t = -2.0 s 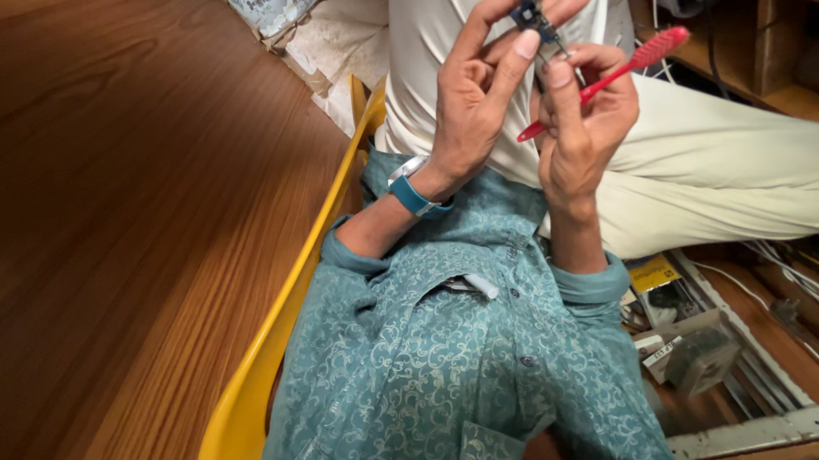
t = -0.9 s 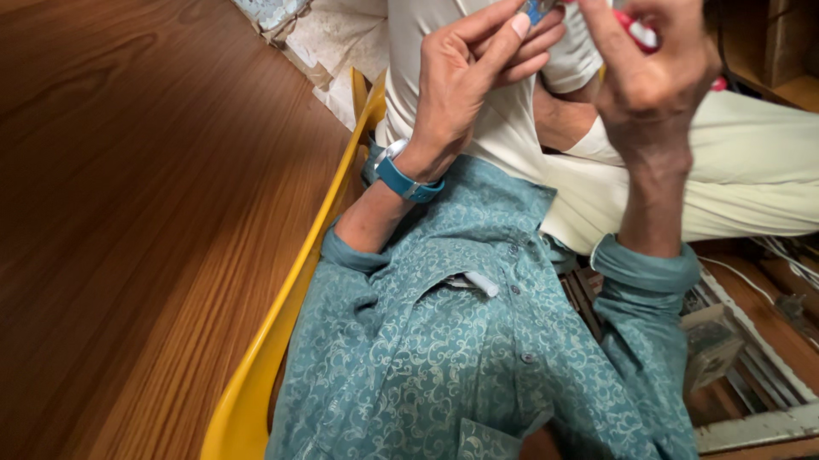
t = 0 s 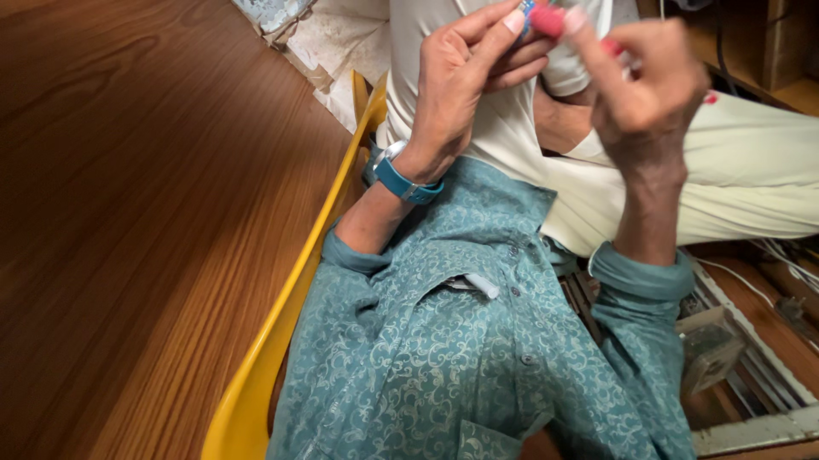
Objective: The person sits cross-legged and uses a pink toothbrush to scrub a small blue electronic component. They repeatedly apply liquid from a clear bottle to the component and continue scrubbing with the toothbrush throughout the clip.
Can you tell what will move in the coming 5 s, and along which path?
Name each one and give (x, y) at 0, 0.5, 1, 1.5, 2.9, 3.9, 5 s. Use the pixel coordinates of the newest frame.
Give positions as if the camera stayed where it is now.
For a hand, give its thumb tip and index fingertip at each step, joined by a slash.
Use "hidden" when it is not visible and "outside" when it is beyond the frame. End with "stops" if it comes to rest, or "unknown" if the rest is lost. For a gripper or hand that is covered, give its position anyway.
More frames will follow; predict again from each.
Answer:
pink toothbrush: (614, 49) (636, 21) (666, 15) (653, 24) (560, 19) (644, 4) (637, 17)
small blue circuit board: (527, 15) (531, 13) (536, 9) (553, 30) (526, 17) (533, 23) (537, 29)
left hand: (510, 20)/(533, 3) (513, 19)/outside (518, 22)/outside (526, 34)/outside (526, 38)/(543, 3) (512, 27)/(548, 3) (517, 21)/outside
right hand: (616, 53)/(579, 16) (626, 38)/outside (654, 37)/outside (602, 2)/(611, 6) (553, 70)/(568, 18) (615, 41)/(576, 7) (604, 31)/outside

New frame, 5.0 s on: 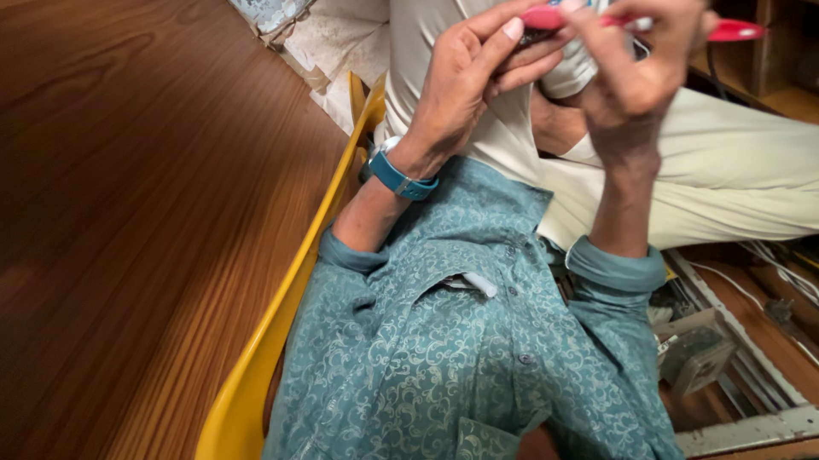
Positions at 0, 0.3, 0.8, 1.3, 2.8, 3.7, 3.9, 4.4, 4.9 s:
pink toothbrush: (633, 23) (632, 22) (651, 16) (708, 23) (635, 25) (721, 28) (659, 35) (638, 32) (660, 20)
small blue circuit board: (535, 34) (530, 33) (538, 26) (549, 23) (544, 34) (550, 36) stops
left hand: (516, 26)/(551, 4) (531, 45)/(551, 5) (531, 43)/(550, 1) (525, 31)/(548, 4) (532, 44)/(554, 12) (540, 46)/(566, 11) stops
right hand: (601, 36)/(583, 2) (593, 30)/(574, 0) (617, 32)/outside (658, 22)/outside (614, 51)/(588, 24) (677, 48)/outside (632, 45)/(608, 14) (636, 38)/(601, 7) (618, 2)/(638, 17)

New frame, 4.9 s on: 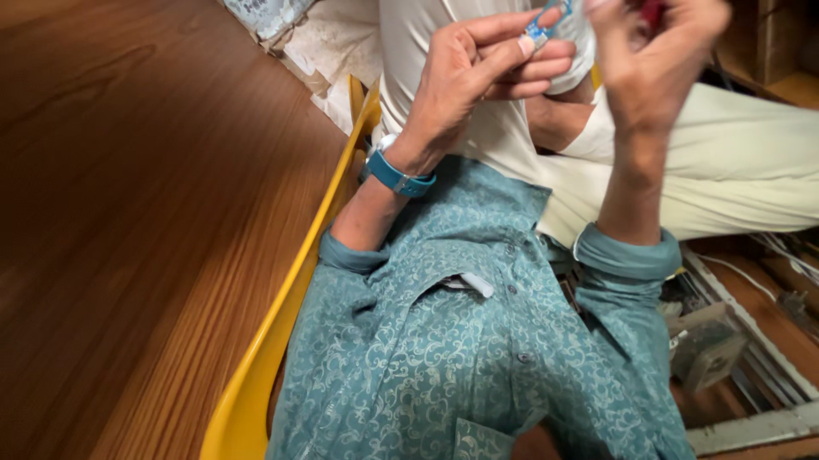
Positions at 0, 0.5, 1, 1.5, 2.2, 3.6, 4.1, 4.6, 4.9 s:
pink toothbrush: (650, 13) (619, 9) (615, 12) (619, 20) (637, 13) (564, 13) (613, 13) (641, 28) (683, 13)
small blue circuit board: (541, 29) (538, 35) (539, 36) (541, 37) (542, 80) (547, 69) (541, 70) (538, 73) (537, 76)
left hand: (524, 39)/(550, 10) (525, 42)/(548, 17) (526, 46)/(552, 23) (528, 48)/(550, 4) (538, 55)/(556, 20) (537, 40)/(554, 16) (529, 32)/(552, 13) stops
right hand: outside/(628, 10) outside/(574, 11) (561, 3)/(580, 16) (576, 4)/(589, 11) (608, 26)/(600, 23) (596, 43)/(579, 12) (615, 48)/(587, 15) (623, 54)/(594, 24) (636, 24)/(618, 7)

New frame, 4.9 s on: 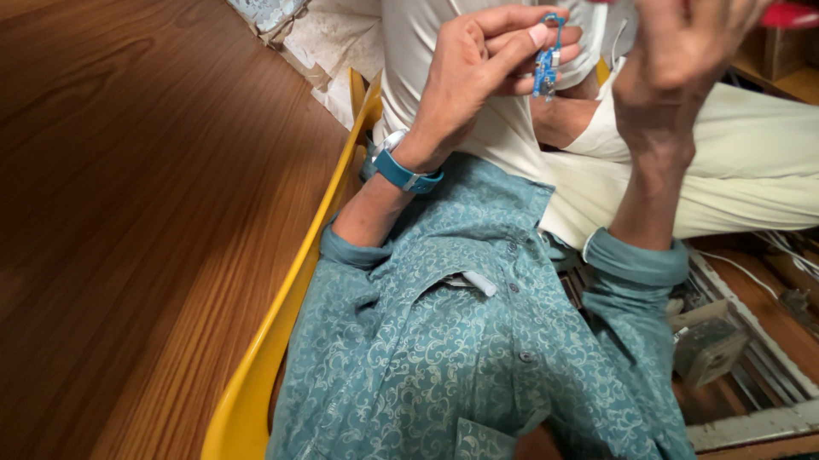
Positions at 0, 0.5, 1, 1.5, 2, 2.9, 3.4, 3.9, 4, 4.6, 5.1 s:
pink toothbrush: (697, 6) (670, 26) (692, 9) (572, 16) (555, 38) (607, 36) (621, 34) (618, 30) (622, 32) (665, 84) (663, 92)
small blue circuit board: (545, 72) (593, 39) (591, 18) (550, 22) (579, 10) (589, 125) (623, 108) (631, 107) (634, 114) (658, 162) (652, 168)
clear spray bottle with green label: hidden hidden hidden hidden hidden hidden outside outside outside (724, 135) (697, 133)
left hand: (538, 32)/(560, 10) (534, 32)/outside (536, 36)/(559, 7) (530, 28)/(553, 7) (533, 25)/(557, 7) (569, 100)/(574, 102) (592, 92)/(608, 89) (592, 94)/(609, 87) (593, 100)/(611, 94) (607, 141)/(625, 129) (609, 147)/(622, 134)
right hand: (647, 18)/(630, 1) (615, 29)/(611, 16) (656, 26)/(654, 11) (586, 77)/(588, 23) (571, 82)/(595, 26) (765, 127)/(786, 100) (745, 109)/(802, 76) outside outside (666, 119)/outside (683, 129)/outside

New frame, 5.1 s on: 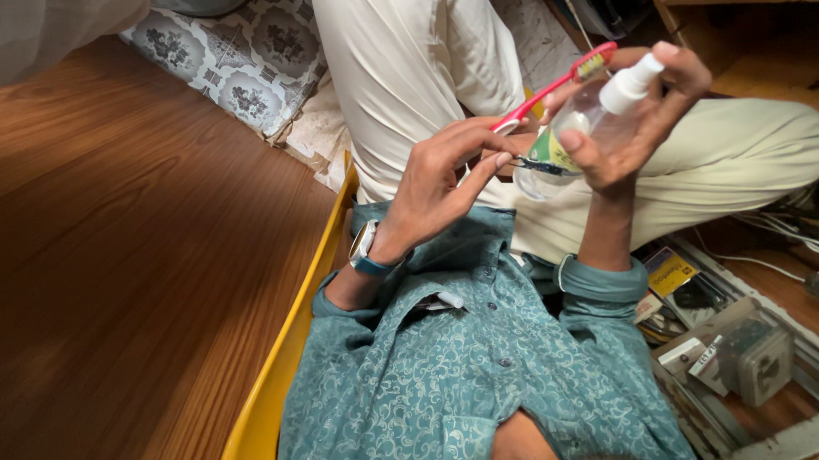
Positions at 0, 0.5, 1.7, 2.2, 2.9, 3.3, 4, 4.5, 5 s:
pink toothbrush: (525, 107) (516, 102) (521, 110) (524, 111) (509, 92) (500, 90) (523, 94) (716, 51) (649, 46)
small blue circuit board: (541, 166) (535, 158) (534, 161) (538, 165) (531, 143) (527, 141) (545, 147) (532, 139) (462, 64)
clear spray bottle with green label: (582, 130) (602, 149) (569, 122) (575, 118) (674, 77) (781, 63) (741, 45) stops
left hand: (501, 158)/(509, 146) (493, 150)/(500, 137) (497, 158)/(504, 145) (499, 160)/(507, 147) (491, 141)/(497, 129) (492, 137)/(498, 129) (502, 143)/(511, 132) (489, 134)/(497, 126) (437, 90)/(452, 63)
right hand: (570, 130)/(664, 58) (641, 161)/(696, 38) (539, 106)/(621, 65) (543, 101)/(622, 67) (665, 120)/(740, 86) (773, 100)/(797, 83) (689, 88)/(697, 64) (684, 79)/(680, 54) (634, 74)/(652, 25)

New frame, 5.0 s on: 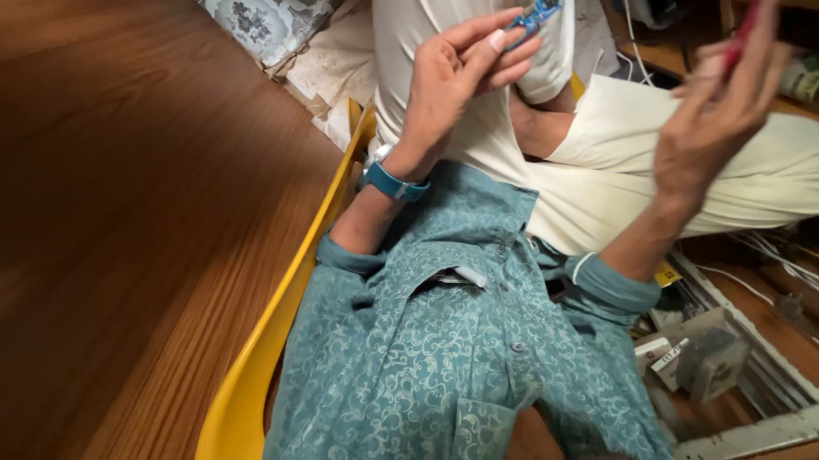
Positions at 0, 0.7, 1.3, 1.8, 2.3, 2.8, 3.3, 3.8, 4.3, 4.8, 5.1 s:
pink toothbrush: (738, 41) (593, 60) (613, 69) (596, 72) (614, 25) (601, 15) (605, 48) (610, 23) (584, 48) (585, 44) (594, 27)
small blue circuit board: (535, 15) (525, 25) (528, 23) (521, 28) (542, 28) (528, 38) (538, 58) (525, 28) (517, 22) (531, 16) (512, 28)
left hand: (501, 39)/(521, 12) (495, 34)/(516, 14) (494, 35)/(515, 17) (494, 31)/(515, 19) (497, 35)/(519, 17) (510, 46)/(529, 22) (524, 76)/(539, 44) (500, 32)/(528, 14) (492, 25)/(524, 14) stops
right hand: (710, 69)/(750, 17) (596, 80)/(578, 38) (605, 82)/(582, 41) (597, 87)/(569, 43) (577, 24)/(601, 17) (588, 29)/(587, 16) (556, 44)/(567, 30) (609, 44)/(600, 11) (571, 51)/(549, 22) (565, 43)/(544, 17) (567, 39)/(551, 2)

